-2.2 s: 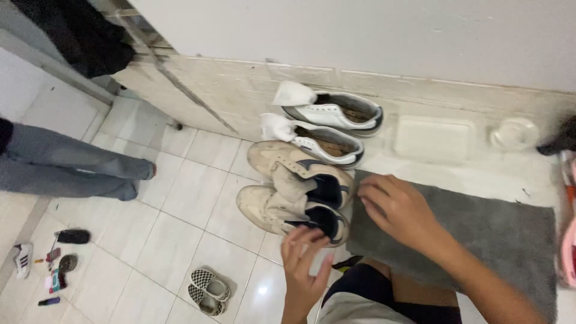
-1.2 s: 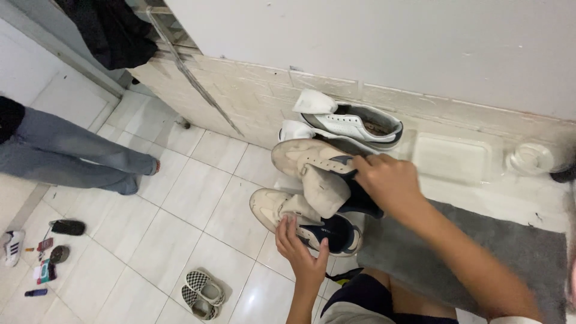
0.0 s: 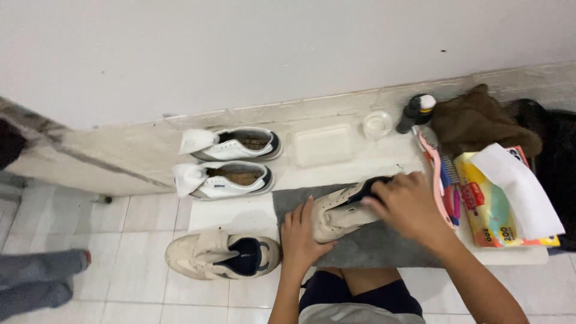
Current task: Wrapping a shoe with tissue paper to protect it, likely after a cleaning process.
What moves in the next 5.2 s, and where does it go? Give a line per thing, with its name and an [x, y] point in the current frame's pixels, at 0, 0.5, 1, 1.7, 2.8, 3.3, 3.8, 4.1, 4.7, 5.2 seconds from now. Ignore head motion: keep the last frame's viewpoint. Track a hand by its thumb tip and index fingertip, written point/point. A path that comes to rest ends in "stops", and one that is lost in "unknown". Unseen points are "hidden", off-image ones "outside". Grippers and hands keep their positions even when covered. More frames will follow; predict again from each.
beige sneaker with navy lining: [349, 209] [362, 224] [370, 233] [384, 246] [376, 239] [370, 243] [366, 248] [365, 244] stops
black plastic shoe tree: hidden hidden hidden [555, 143] [573, 122] [537, 271] [402, 215] [388, 202] [426, 164] [365, 139]
left hand: [336, 244]/[310, 197] [354, 273]/[321, 228] [374, 293]/[337, 232] [388, 238]/[373, 224] [378, 222]/[383, 229] [371, 240]/[369, 231] [361, 235]/[361, 221] [365, 236]/[370, 210] [363, 221]/[361, 223] [366, 218]/[370, 212]
right hand: [364, 202]/[378, 192] [368, 214]/[366, 211] [371, 224]/[370, 202] outside/[570, 164] [562, 157]/[570, 150] [533, 245]/[515, 223] [382, 237]/[389, 236] [375, 224]/[376, 218] [475, 159]/[443, 161] [370, 185]/[367, 193]

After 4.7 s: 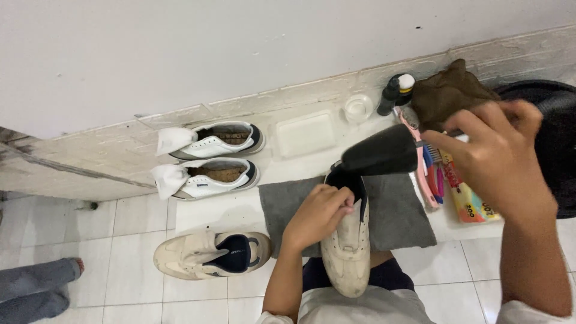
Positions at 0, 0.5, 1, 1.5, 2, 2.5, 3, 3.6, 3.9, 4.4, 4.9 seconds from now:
black plastic shoe tree: [409, 146] [348, 124] [345, 150] [339, 150] [336, 155] [341, 163] [345, 184] [355, 140] [341, 147] [341, 163] [339, 165]
left hand: [350, 208]/[348, 210] [353, 204]/[357, 198] [351, 198]/[346, 192] [366, 240]/[329, 198] [366, 236]/[329, 201] [332, 188]/[322, 166] [351, 170]/[353, 163] [339, 167]/[352, 157] [341, 169]/[351, 166] [340, 161]/[354, 162] [342, 166]/[355, 167]
right hand: [457, 136]/[426, 141] [355, 171]/[353, 179] [351, 194]/[352, 198] [352, 186]/[351, 198] [329, 169]/[353, 176] [338, 175]/[344, 181] [326, 155]/[330, 148] [324, 178]/[341, 176] [323, 183]/[344, 186] [336, 194]/[363, 192] [331, 182]/[348, 186]

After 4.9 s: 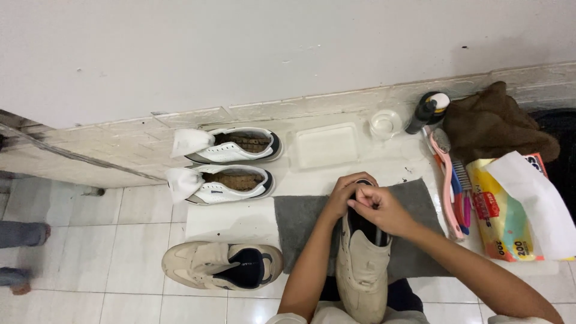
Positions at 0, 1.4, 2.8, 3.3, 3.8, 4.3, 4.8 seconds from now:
beige sneaker with navy lining: [364, 255] [364, 253] [369, 261] [375, 265] [359, 247] [359, 255] [364, 258]
black plastic shoe tree: [362, 186] [366, 210] [396, 225] [386, 222] [359, 200] [359, 202] [373, 207]
left hand: [364, 186]/[377, 188] [347, 242]/[339, 224] outside/[342, 279] outside/[345, 275] [367, 315]/[341, 269] [346, 275]/[337, 250] [351, 240]/[349, 229]
right hand: [352, 203]/[370, 210] [361, 244]/[358, 235] [384, 269]/[376, 267] [365, 260]/[364, 263] [360, 230]/[378, 239] [352, 244]/[348, 220] [370, 249]/[369, 222]

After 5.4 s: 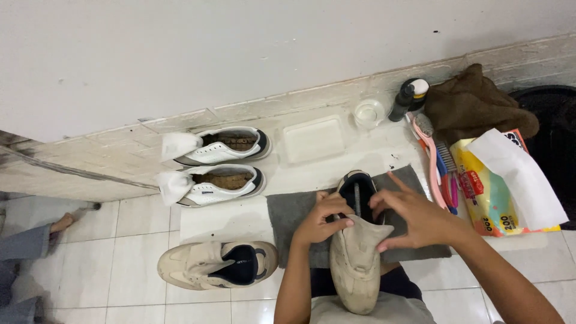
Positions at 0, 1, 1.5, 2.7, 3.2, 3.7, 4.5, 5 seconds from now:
beige sneaker with navy lining: [356, 243] [358, 246] [358, 242] [359, 244] [355, 245] [337, 243] [338, 243] [342, 239]
black plastic shoe tree: [356, 198] [354, 199] [354, 195] [352, 196] [348, 196] [328, 195] stops
left hand: [355, 220]/[353, 223] [351, 231]/[347, 213] [355, 249]/[351, 209] [359, 232]/[367, 225] [345, 245]/[331, 212] [335, 242]/[314, 212] [352, 238]/[316, 209] [349, 231]/[319, 212]
right hand: [375, 254]/[366, 210] [364, 266]/[360, 206] [359, 252]/[363, 199] [369, 247]/[373, 225] [361, 255]/[376, 218] [357, 240]/[358, 210] [355, 235]/[356, 210] [359, 238]/[359, 213]

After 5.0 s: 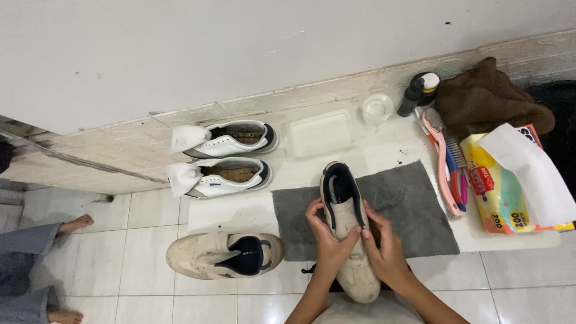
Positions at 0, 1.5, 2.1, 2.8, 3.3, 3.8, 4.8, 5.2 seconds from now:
white tissue sheet: [529, 173] [529, 173] [529, 173] [564, 159] [462, 247] [370, 261] [430, 236] [416, 220]
white tissue sheet: hidden hidden hidden hidden [526, 170] [526, 170] [572, 241] [551, 280]
left hand: [356, 227]/[325, 206] [331, 234]/[318, 200] [338, 261]/[316, 211] [331, 265]/[318, 223] [355, 276]/[339, 233] [338, 265]/[335, 241] [399, 217]/[401, 198] [394, 195]/[400, 161]
right hand: [366, 233]/[366, 208] [357, 203]/[358, 177] [398, 233]/[406, 206] outside [508, 255]/[501, 245] [413, 246]/[410, 225] outside outside

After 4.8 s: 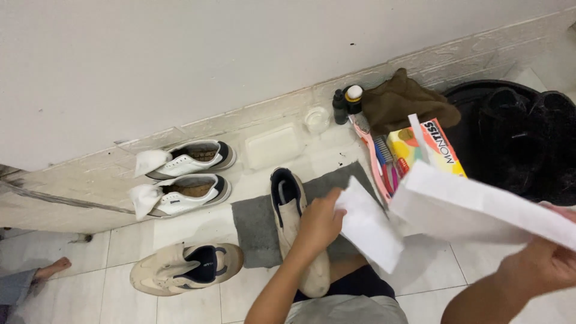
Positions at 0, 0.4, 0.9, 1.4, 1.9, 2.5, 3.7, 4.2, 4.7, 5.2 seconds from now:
white tissue sheet: [369, 223] [359, 212] [353, 205] stops
white tissue sheet: [477, 209] [464, 246] [426, 282] [337, 264] [323, 261] [318, 283] [310, 271] [317, 279] [319, 274] [316, 274]
left hand: [342, 210]/[343, 192] [340, 192]/[339, 161] [386, 262]/[389, 246] [278, 248]/[290, 237] [283, 278]/[282, 272] [277, 302]/[276, 300] [270, 280]/[270, 276] [280, 291]/[285, 296] [275, 273]/[271, 260] [282, 268]/[285, 261]
right hand: [554, 215]/[548, 213] [505, 244]/[507, 236] [445, 260]/[436, 242] [378, 247]/[386, 227] [375, 263]/[371, 252] [361, 301]/[360, 296] [347, 265]/[341, 261] [362, 290]/[349, 291] [364, 257]/[364, 247] [347, 252]/[344, 247]

